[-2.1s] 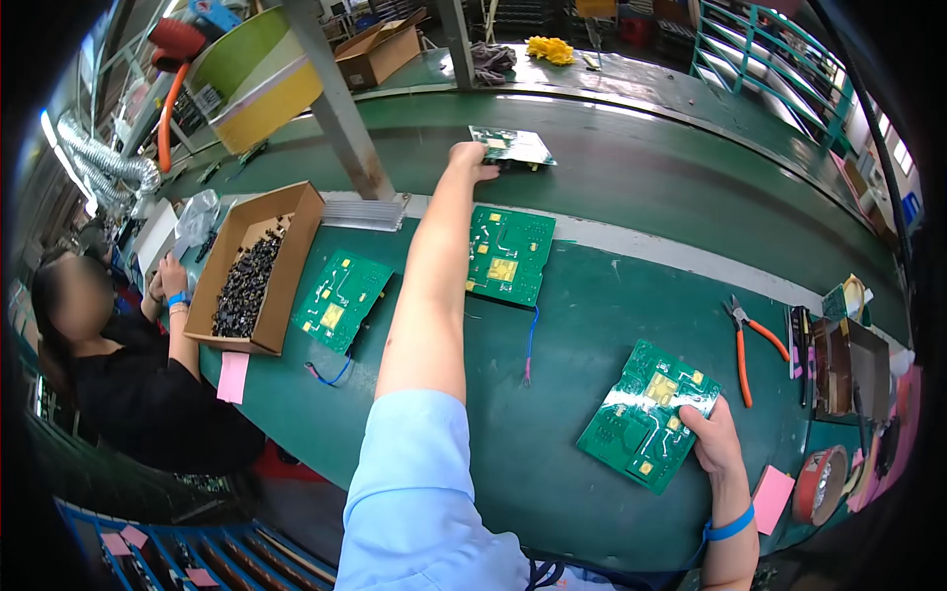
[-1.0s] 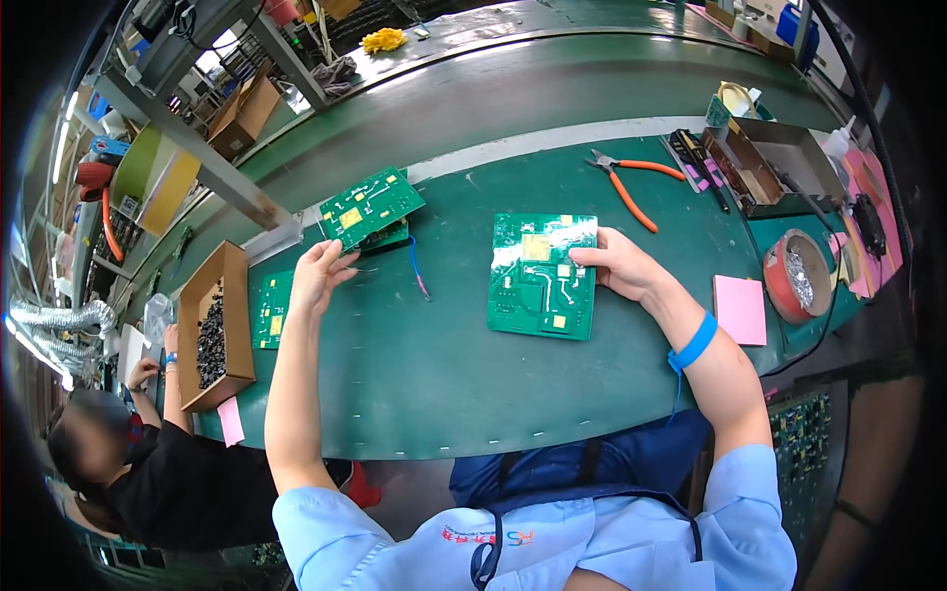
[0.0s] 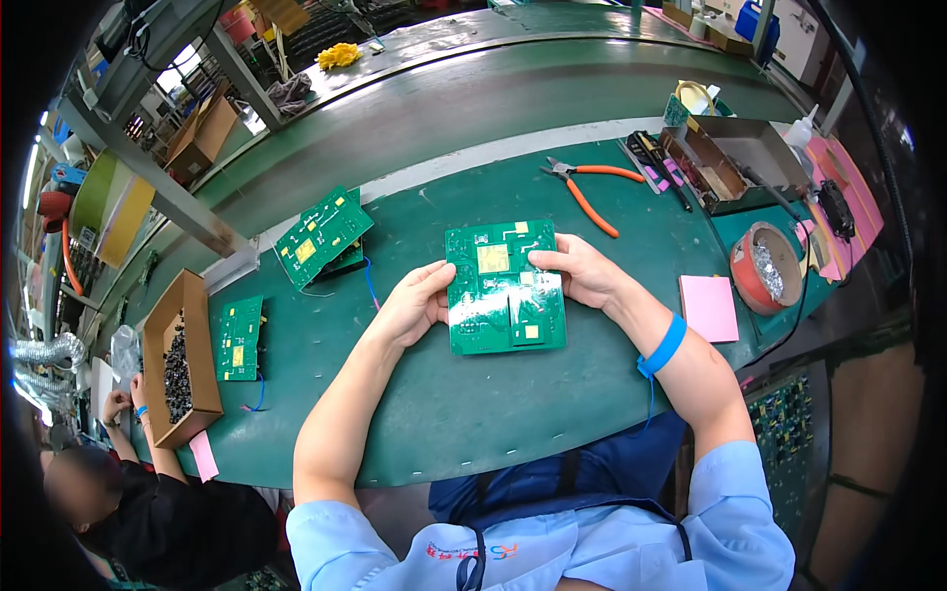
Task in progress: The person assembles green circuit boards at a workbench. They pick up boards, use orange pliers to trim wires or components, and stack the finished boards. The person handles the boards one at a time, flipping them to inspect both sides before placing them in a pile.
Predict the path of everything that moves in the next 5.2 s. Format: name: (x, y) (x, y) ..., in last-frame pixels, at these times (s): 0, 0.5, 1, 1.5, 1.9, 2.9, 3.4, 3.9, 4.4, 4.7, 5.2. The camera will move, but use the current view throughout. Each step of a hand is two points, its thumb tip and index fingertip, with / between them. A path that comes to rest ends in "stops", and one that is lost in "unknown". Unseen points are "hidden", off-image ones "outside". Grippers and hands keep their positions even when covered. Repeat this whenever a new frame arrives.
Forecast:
green circuit board: (505, 287) (479, 227) (489, 245) (491, 257) (493, 255) (496, 267) stops
left hand: (452, 264)/(473, 268) (438, 255)/(445, 238) (402, 235)/(439, 238) (437, 257)/(455, 245) (440, 259)/(455, 250) (447, 266)/(464, 255) stops
right hand: (531, 251)/(516, 245) (532, 247)/(508, 235) (543, 242)/(521, 236) (538, 236)/(520, 243) (542, 232)/(525, 246) (545, 243)/(534, 212) (542, 248)/(533, 224) (553, 231)/(540, 216) (552, 232)/(537, 218) (565, 221)/(557, 209) (587, 212)/(601, 216)

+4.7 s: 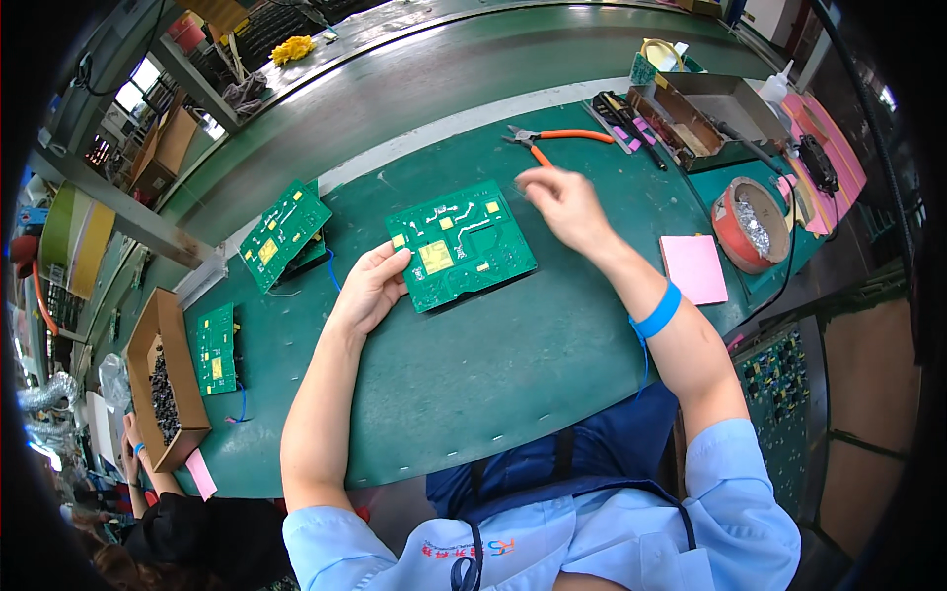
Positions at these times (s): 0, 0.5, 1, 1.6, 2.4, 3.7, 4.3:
green circuit board: (460, 245) (463, 242) (456, 240) (471, 245) (463, 220) (459, 217) (462, 229)
orange-handled pliers: (546, 143) (552, 144) (581, 119) (584, 133) stops
left hand: (408, 247)/(425, 237) (410, 243)/(430, 235) (410, 248)/(423, 241) (431, 284)/(446, 268) (408, 241)/(420, 236) (405, 242)/(414, 242) (401, 238)/(419, 240)
right hand: (533, 189)/(523, 177) (556, 178)/(572, 181) (564, 152)/(580, 158) (498, 187)/(476, 199) (506, 181)/(484, 182) (522, 155)/(479, 168) (520, 153)/(488, 167)

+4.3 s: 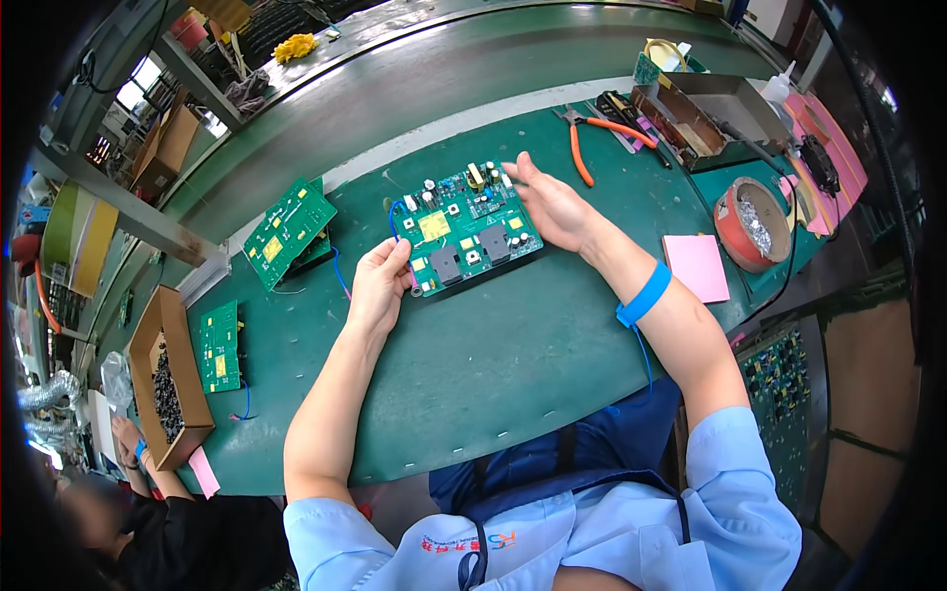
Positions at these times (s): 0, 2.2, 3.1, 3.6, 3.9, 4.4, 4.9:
green circuit board: (466, 228) (468, 195) stops
green circuit board: (289, 232) (335, 203) (402, 222) (407, 224) (404, 225) (406, 238) (366, 221)
left hand: (406, 237)/(423, 239) (300, 244)/(309, 242) (362, 257)/(372, 250) (364, 257)/(375, 250) (362, 257)/(376, 252) (375, 280)/(391, 243) (377, 266)/(378, 235)
right hand: (524, 153)/(492, 166) (494, 225)/(480, 197) (483, 217)/(465, 203) (484, 219)/(468, 206) (484, 219)/(468, 208) (551, 151)/(565, 123) (579, 161)/(604, 117)

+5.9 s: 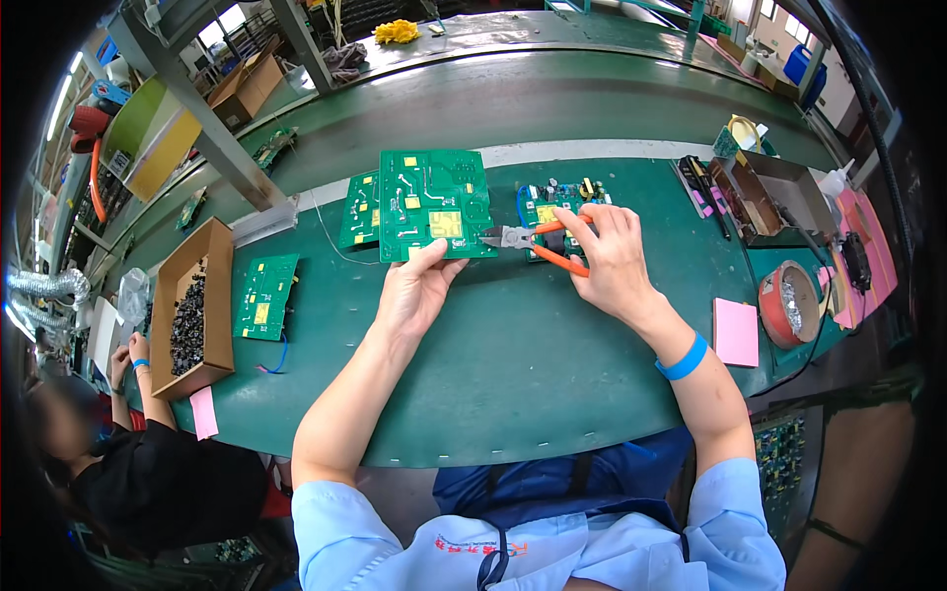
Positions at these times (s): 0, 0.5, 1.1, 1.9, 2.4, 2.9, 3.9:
green circuit board: (436, 205) (446, 209) (445, 212) (437, 209) (449, 210) (459, 208) (536, 229)
orange-handled pliers: (539, 241) (544, 235) (539, 242) (475, 408) (484, 404) stops
left hand: (439, 241)/(441, 223) (446, 247)/(446, 226) (442, 248)/(443, 230) (437, 248)/(440, 224) (440, 254)/(445, 232) (448, 262)/(446, 237) (478, 270)/(480, 248)
right hand: (585, 257)/(563, 213) (587, 249)/(568, 212) (587, 246)/(565, 220) (513, 433)/(476, 382) (506, 375)/(497, 339) (546, 281)/(530, 270) (586, 223)/(572, 210)

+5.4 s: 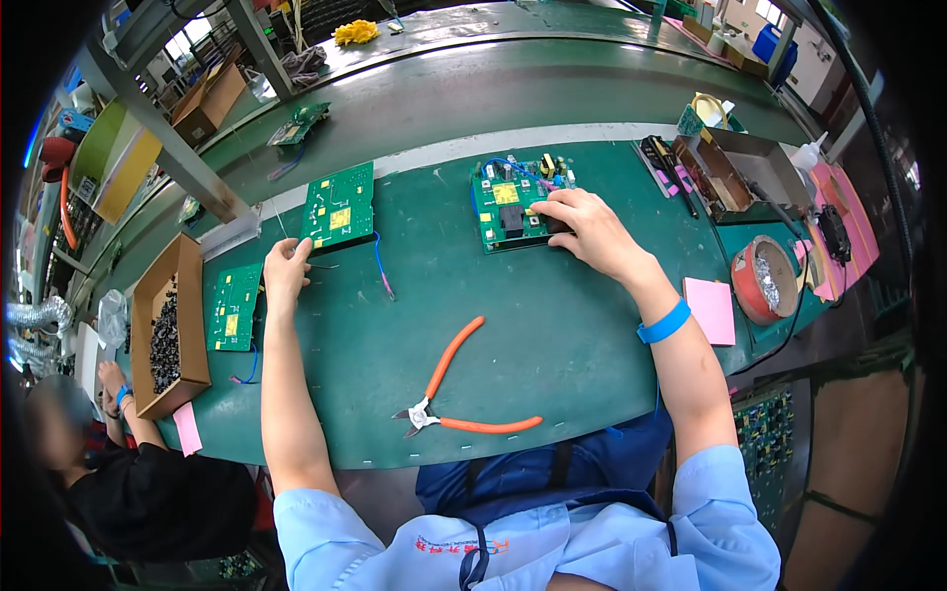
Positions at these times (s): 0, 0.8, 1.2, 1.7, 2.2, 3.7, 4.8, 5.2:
green circuit board: (339, 207) (337, 202) (416, 228) (453, 235) (463, 225) (450, 224) (384, 192) (388, 195)
orange-handled pliers: (450, 399) (450, 399) (450, 399) (450, 399) (450, 399) (450, 399) (486, 245) (483, 252)
left hand: (312, 241)/(301, 243) (302, 231)/(303, 225) (330, 225)/(347, 213) (371, 230)/(410, 226) (411, 255)/(423, 227) (394, 244)/(419, 228) (386, 240)/(390, 214) (391, 247)/(395, 217)
right hand: (558, 240)/(540, 208) (546, 221)/(549, 191) (538, 214)/(518, 206) (523, 229)/(497, 219) (531, 215)/(504, 212) (538, 210)/(524, 204) (513, 280)/(515, 228) (511, 287)/(506, 241)

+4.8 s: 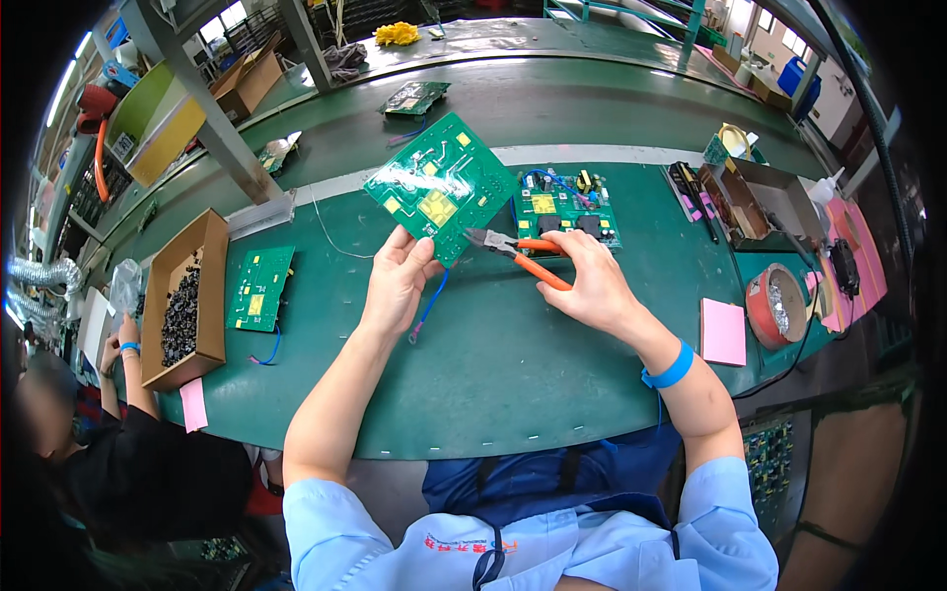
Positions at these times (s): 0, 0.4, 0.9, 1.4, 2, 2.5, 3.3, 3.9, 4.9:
green circuit board: (441, 188) (445, 191) (429, 190) (400, 175) (518, 256) (552, 207) (563, 195) (565, 200) (563, 211)
orange-handled pliers: (522, 251) (518, 259) (493, 259) (467, 348) (481, 407) stops
left hand: (430, 236)/(434, 212) (435, 243)/(438, 215) (411, 247)/(410, 234) (372, 228)/(374, 203) (439, 275)/(464, 257) (469, 223)/(466, 192) (520, 177)/(488, 141) (505, 189)/(524, 177) (520, 184)/(518, 172)
right hand: (545, 287)/(551, 237) (542, 294)/(541, 250) (519, 282)/(518, 253) (496, 356)/(482, 322) (612, 193)/(568, 213) (610, 199)/(601, 184) (615, 196)/(610, 181) (615, 197)/(607, 185) (610, 202)/(603, 192)

